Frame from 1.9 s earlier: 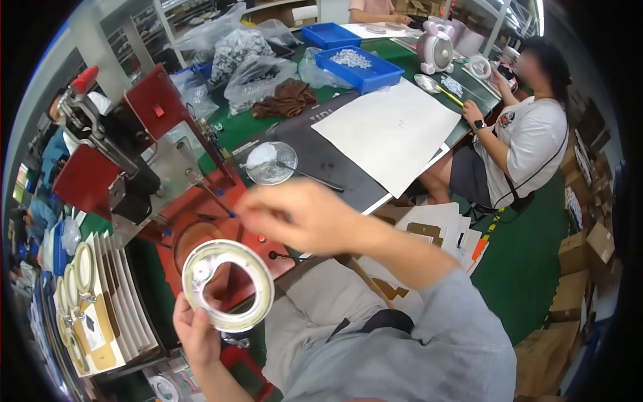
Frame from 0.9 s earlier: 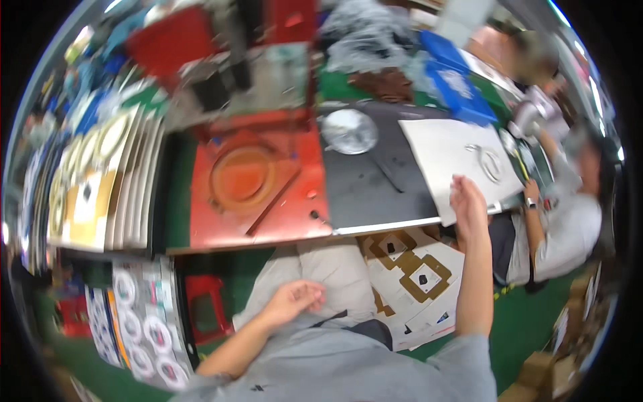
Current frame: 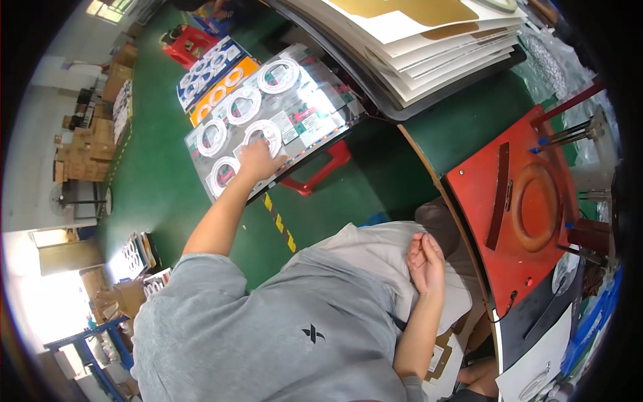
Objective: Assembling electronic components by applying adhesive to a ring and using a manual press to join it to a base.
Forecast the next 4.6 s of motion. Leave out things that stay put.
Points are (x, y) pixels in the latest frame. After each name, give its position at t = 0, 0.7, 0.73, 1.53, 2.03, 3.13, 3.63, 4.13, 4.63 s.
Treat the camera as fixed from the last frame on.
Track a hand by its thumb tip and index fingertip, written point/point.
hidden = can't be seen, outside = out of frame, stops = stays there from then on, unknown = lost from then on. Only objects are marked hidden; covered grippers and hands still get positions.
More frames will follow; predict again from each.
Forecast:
white plastic ring base: (262, 139) (570, 263) (568, 266) (544, 217) (538, 212) stops
cream toothed ring with clasp: outside outside outside outside outside (468, 311) (482, 306) (462, 273) (460, 269)
black adhesive brush: (548, 305) (548, 305) (548, 305) (548, 305) (548, 305) (548, 305) (548, 305) (551, 300) (562, 292)
left hand: (282, 158)/(263, 153) (523, 234)/(551, 203) (522, 242)/(554, 221) (502, 228)/(524, 239) outside (445, 280)/(472, 269) (454, 285)/(478, 271) (445, 251)/(464, 240) (444, 251)/(463, 239)
right hand: (427, 235)/(417, 236) (425, 235)/(414, 231) (424, 235)/(413, 231) (420, 235)/(409, 233) (424, 230)/(412, 227) (472, 335)/(487, 327) (527, 337)/(528, 319) (542, 312)/(544, 314) (558, 307)/(558, 307)

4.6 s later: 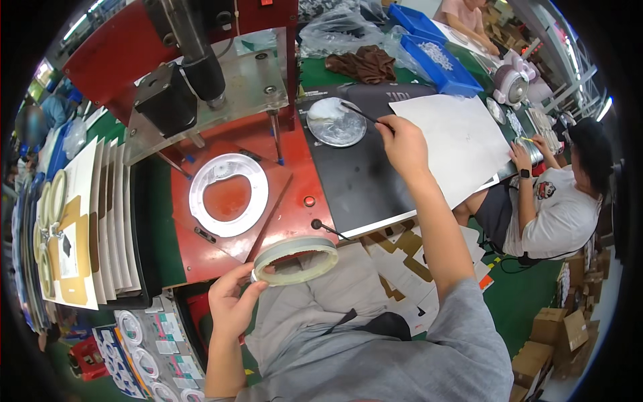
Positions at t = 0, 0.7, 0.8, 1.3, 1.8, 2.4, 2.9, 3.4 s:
cream toothed ring with clasp: (295, 261) (298, 280) (303, 272) (314, 274) (304, 291) (324, 293) (258, 281) (255, 202)
black adhesive brush: (368, 117) (391, 140) (397, 156) (341, 218) (357, 246) (410, 242) (371, 143) (376, 151)
left hand: (264, 285)/(258, 263) (234, 284)/(235, 262) (237, 275)/(238, 254) (237, 262)/(238, 243) (241, 283)/(240, 271) (284, 322)/(301, 312) (209, 290)/(205, 269) (213, 212)/(203, 210)
right hand: (381, 124)/(383, 122) (415, 158)/(408, 153) (418, 172)/(408, 166) (388, 225)/(376, 208) (420, 258)/(403, 235) (438, 224)/(426, 232) (387, 157)/(388, 151) (230, 254)/(227, 227)

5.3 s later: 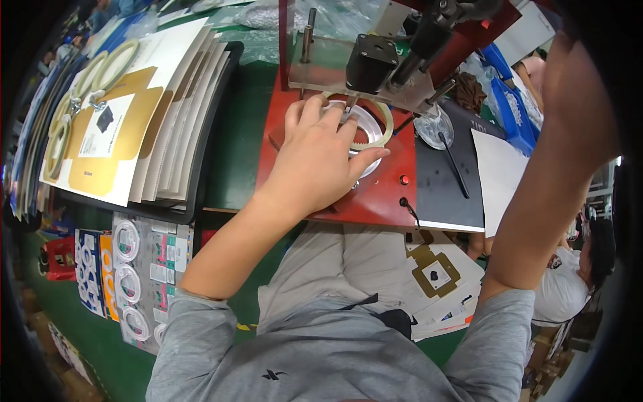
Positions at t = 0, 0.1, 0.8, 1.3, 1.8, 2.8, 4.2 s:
left hand: (373, 153)/(354, 123) (375, 153)/(356, 124) (315, 162)/(310, 134) (262, 167)/(255, 148) (296, 195)/(258, 121) (340, 159)/(342, 150) (310, 182)/(322, 164)

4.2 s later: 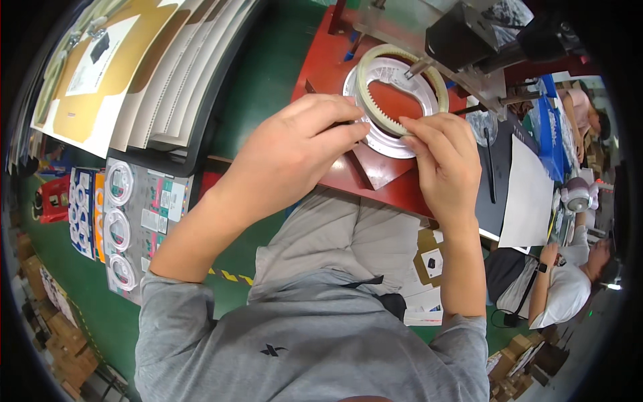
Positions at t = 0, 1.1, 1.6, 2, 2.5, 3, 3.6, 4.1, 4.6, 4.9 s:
white plastic ring base: (392, 109) (392, 109) (392, 109) (392, 109) (392, 109) (392, 109) (380, 98) (422, 160) (525, 207) (539, 208)
cream toothed ring with clasp: (402, 90) (393, 106) (391, 109) (395, 111) (387, 108) (403, 112) (369, 92) (405, 151) (526, 209) (540, 209)
left hand: (342, 146)/(363, 128) (354, 99)/(363, 75) (361, 96)/(375, 82) (364, 96)/(377, 82) (369, 90)/(374, 71) (357, 95)/(363, 70) (340, 74)/(322, 64) (375, 154)/(377, 137) (405, 289)/(408, 281) (388, 294)/(392, 291)
right hand: (409, 141)/(409, 124) (387, 154)/(385, 134) (406, 119)/(435, 85) (398, 114)/(428, 85) (388, 105)/(424, 75) (444, 138)/(484, 113) unknown

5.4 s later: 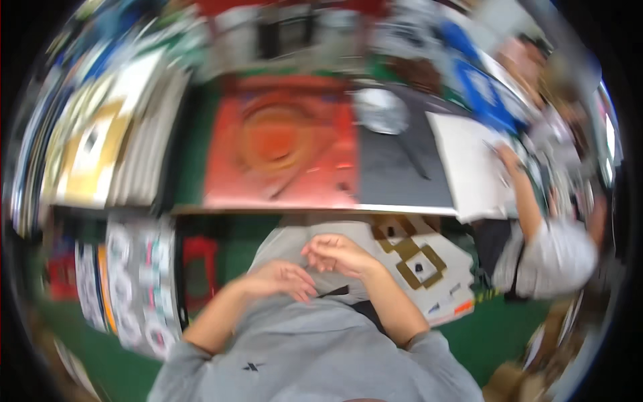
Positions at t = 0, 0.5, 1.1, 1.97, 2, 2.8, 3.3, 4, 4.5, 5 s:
white plastic ring base: (121, 291) (120, 285) (148, 240) (275, 131) (275, 131) (283, 135) stops
cream toothed ring with clasp: (102, 88) (102, 88) (102, 88) (102, 88) (102, 88) (102, 88) (116, 104) (306, 239) (365, 231) (354, 263)
left hand: (302, 286)/(310, 283) (141, 271)/(127, 268) (143, 251)/(139, 243) (294, 164)/(298, 133) (291, 166)/(295, 136) (96, 110)/(86, 104) (100, 115)/(97, 118) (263, 246)/(266, 214) (303, 249)/(312, 225) (320, 266)/(322, 251)
right hand: (314, 245)/(305, 254) (288, 225)/(280, 232) (275, 235)/(267, 239) (283, 232)/(276, 239) (283, 231)/(276, 238) (287, 228)/(280, 234) (283, 228)/(275, 235) (315, 243)/(308, 234) (359, 236)/(373, 214) (420, 160)/(427, 154)

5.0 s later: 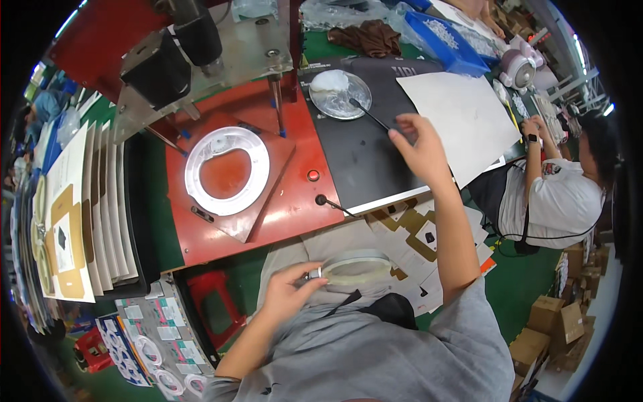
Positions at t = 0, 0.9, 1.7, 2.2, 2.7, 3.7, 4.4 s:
black adhesive brush: (378, 121) (380, 92) (369, 118) (393, 154) (294, 210) (388, 103) (393, 132)
cream toothed ring with clasp: (356, 271) (347, 283) (306, 277) (297, 241) (277, 273) (271, 289) (233, 184)
left hand: (323, 282)/(320, 265) (323, 289)/(323, 274) (240, 278)/(248, 257) (233, 234)/(231, 207) (217, 255)/(210, 238) (204, 290)/(204, 269) (190, 205)/(182, 203)
right hand: (393, 134)/(399, 123) (393, 102)/(395, 98) (391, 123)/(390, 120) (417, 168)/(404, 159) (359, 206)/(335, 193) (406, 125)/(403, 116) (219, 242)/(224, 218)

